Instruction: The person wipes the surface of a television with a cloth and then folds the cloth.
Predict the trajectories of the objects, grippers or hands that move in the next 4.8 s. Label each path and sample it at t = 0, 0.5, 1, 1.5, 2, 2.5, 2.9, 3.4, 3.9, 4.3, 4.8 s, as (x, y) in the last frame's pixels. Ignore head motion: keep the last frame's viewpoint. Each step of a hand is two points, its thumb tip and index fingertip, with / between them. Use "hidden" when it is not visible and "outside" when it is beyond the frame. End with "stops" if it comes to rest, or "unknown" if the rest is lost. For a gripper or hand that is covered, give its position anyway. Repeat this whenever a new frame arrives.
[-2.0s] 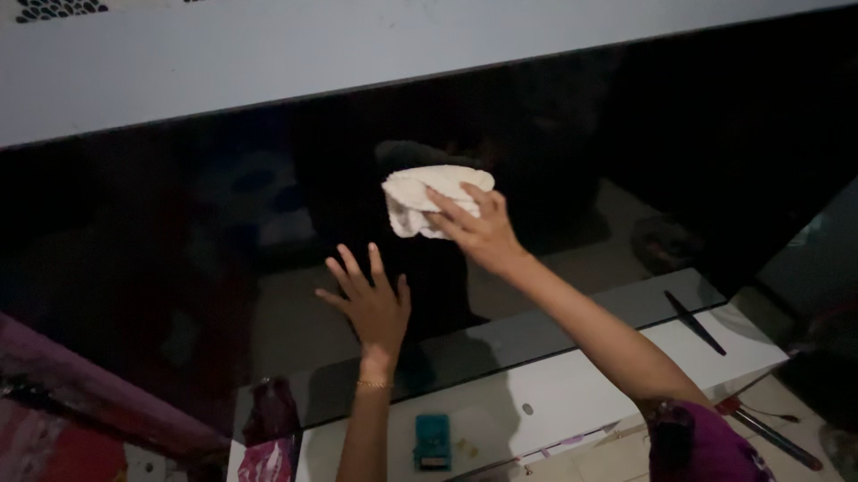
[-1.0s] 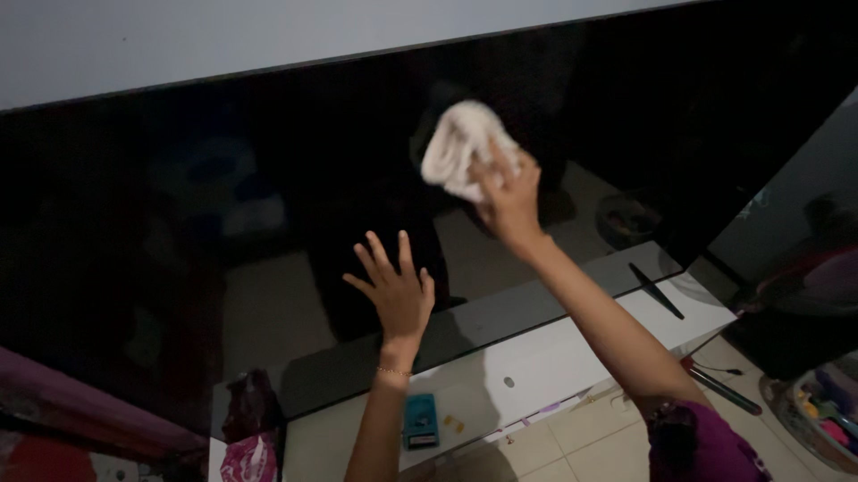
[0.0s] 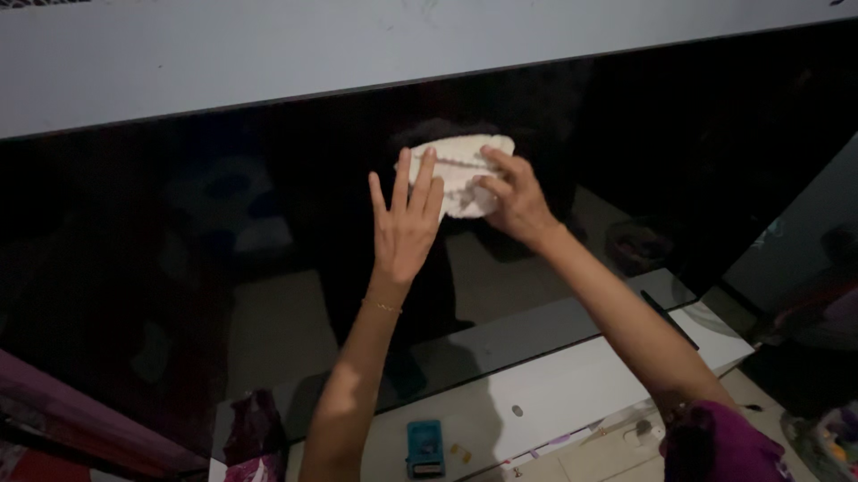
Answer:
white cloth: (457, 173) (440, 255) (454, 150) (455, 224) (458, 254) (484, 172) (480, 256) (492, 243) (520, 171) (511, 257) (516, 236)
left hand: (433, 192)/(433, 178) (426, 269)/(426, 265) (429, 163)/(428, 162) (441, 243)/(437, 239) (441, 273)/(442, 269) (463, 193)/(465, 186) (460, 275)/(462, 267) (470, 265)/(477, 255) (497, 197)/(507, 181) (489, 277)/(499, 265) (497, 259)/(507, 246)
right hand: (470, 199)/(476, 178) (466, 272)/(445, 259) (474, 176)/(464, 152) (478, 244)/(465, 233) (483, 281)/(464, 261) (494, 196)/(498, 170) (496, 281)/(491, 259) (508, 272)/(502, 242) (531, 199)/(541, 167) (516, 282)/(524, 254) (523, 263)/(532, 233)

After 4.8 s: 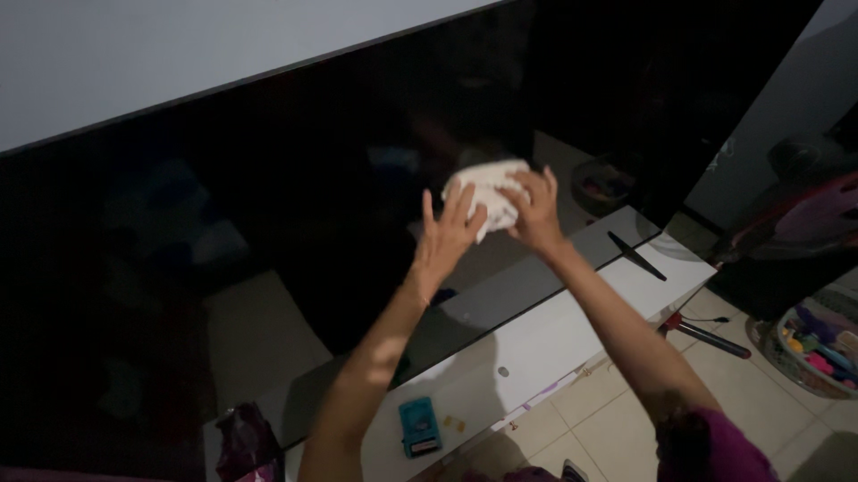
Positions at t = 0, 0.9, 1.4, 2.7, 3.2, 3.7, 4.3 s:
white cloth: (487, 194) (498, 216) (509, 210) (524, 239) (618, 97) (610, 181) (576, 249)
left hand: (470, 220)/(478, 206) (483, 235)/(492, 221) (494, 229)/(503, 213) (510, 254)/(528, 228) (604, 109)/(631, 81) (602, 182)/(622, 160) (575, 240)/(581, 229)
right hand: (496, 222)/(502, 189) (506, 239)/(512, 211) (507, 233)/(524, 202) (519, 259)/(533, 232) (601, 127)/(639, 86) (585, 201)/(627, 176) (553, 258)/(586, 243)

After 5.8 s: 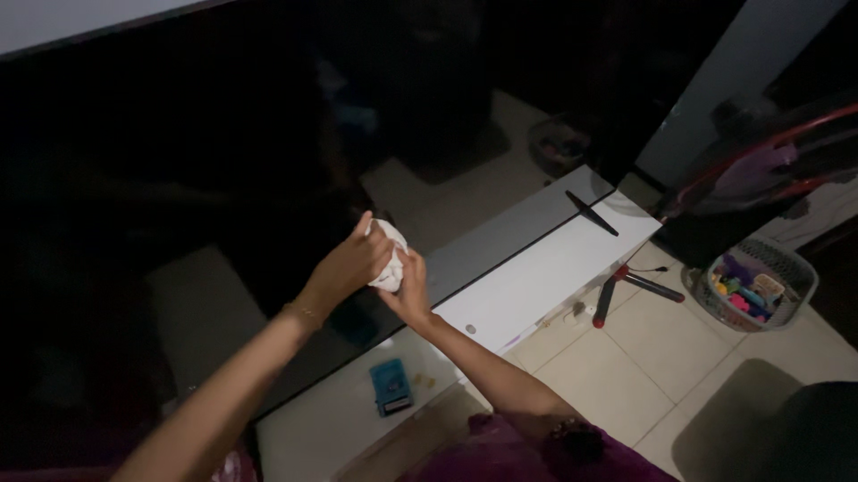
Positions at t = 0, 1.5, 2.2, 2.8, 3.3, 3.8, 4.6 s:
white cloth: (386, 256) (540, 124) (520, 231) (494, 156) (459, 278) (490, 192) (472, 252)
left hand: (378, 259)/(389, 243) (488, 246)/(504, 216) (485, 267)/(499, 234) (469, 284)/(469, 244) (453, 300)/(453, 257) stops
right hand: (379, 285)/(398, 248) (518, 156)/(560, 124) (507, 230)/(524, 230) (476, 189)/(508, 162) (448, 277)/(464, 270) (469, 203)/(511, 190) (459, 255)/(478, 245)

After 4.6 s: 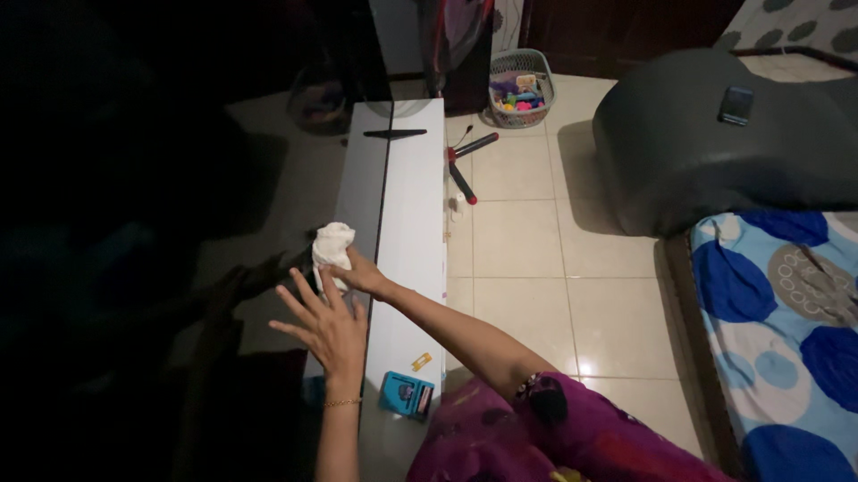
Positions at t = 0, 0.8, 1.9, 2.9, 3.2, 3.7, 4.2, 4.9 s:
white cloth: (332, 254) (246, 154) (310, 143) (348, 158) (306, 121) (266, 90) outside (353, 142)
left hand: (355, 303)/(322, 270) (362, 278)/(331, 249) (360, 260)/(327, 231) (355, 253)/(323, 223) (355, 254)/(323, 223) (355, 252)/(323, 222) (356, 255)/(319, 233) (358, 260)/(321, 235)
right hand: (325, 268)/(332, 244) (266, 200)/(269, 145) (307, 166)/(324, 132) (341, 163)/(347, 150) (310, 151)/(314, 110) (289, 124)/(274, 72) (300, 5)/outside (344, 144)/(357, 131)

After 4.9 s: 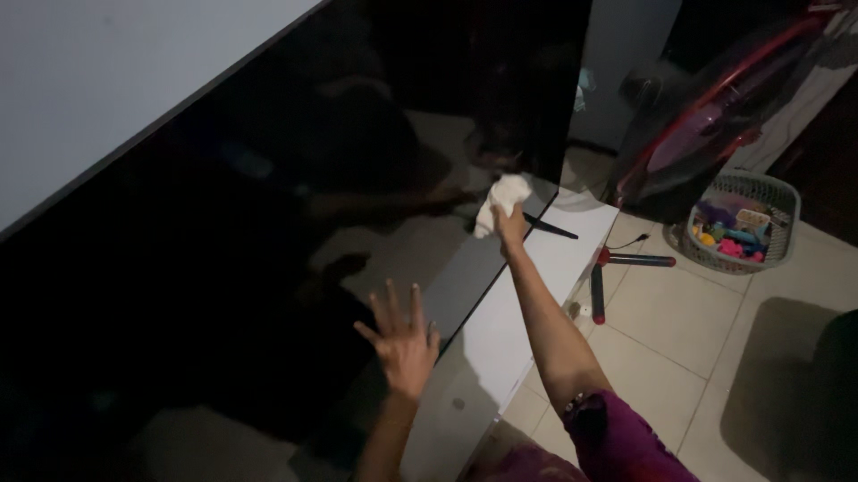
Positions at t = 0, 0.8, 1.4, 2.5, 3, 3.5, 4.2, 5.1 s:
white cloth: (503, 202) (417, 134) (284, 310) (182, 363) (331, 368) (360, 311) (376, 315) (356, 258)
left hand: (432, 329)/(413, 289) (402, 356)/(375, 322) (372, 405)/(331, 382) (343, 451)/(290, 446) (338, 403)/(312, 381) (349, 348)/(333, 320) (376, 349)/(368, 317) (350, 291)/(343, 265)
right hand: (492, 201)/(513, 192) (415, 175)/(438, 125) (323, 326)/(275, 311) (237, 377)/(175, 367) (360, 372)/(325, 380) (382, 319)/(353, 300) (398, 325)/(386, 298) (378, 259)/(361, 237)

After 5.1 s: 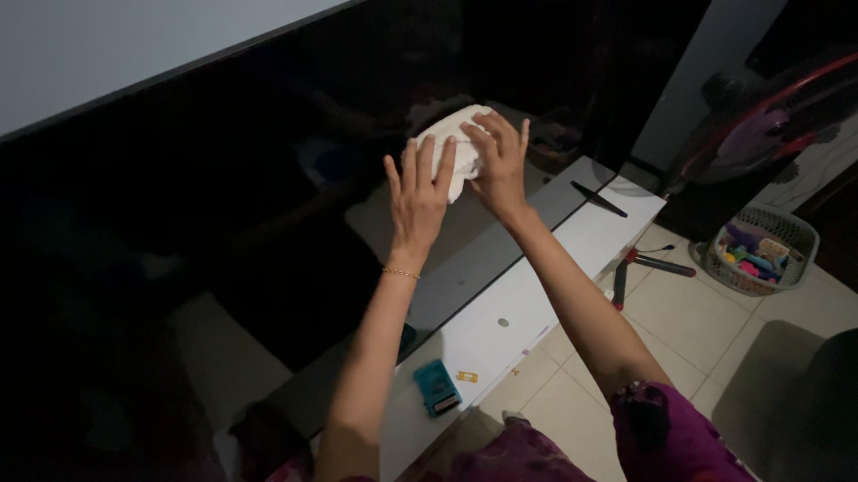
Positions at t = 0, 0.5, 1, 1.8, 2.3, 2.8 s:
white cloth: (454, 147) (448, 227) (457, 176) (463, 175) (465, 226) (465, 238)
left hand: (441, 175)/(451, 141) (441, 247)/(447, 216) (445, 203)/(449, 170) (455, 195)/(461, 164) (456, 241)/(461, 216) (459, 258)/(461, 230)
right hand: (463, 162)/(466, 127) (461, 246)/(460, 213) (468, 198)/(461, 163) (477, 189)/(477, 158) (477, 243)/(473, 212) (477, 255)/(470, 225)

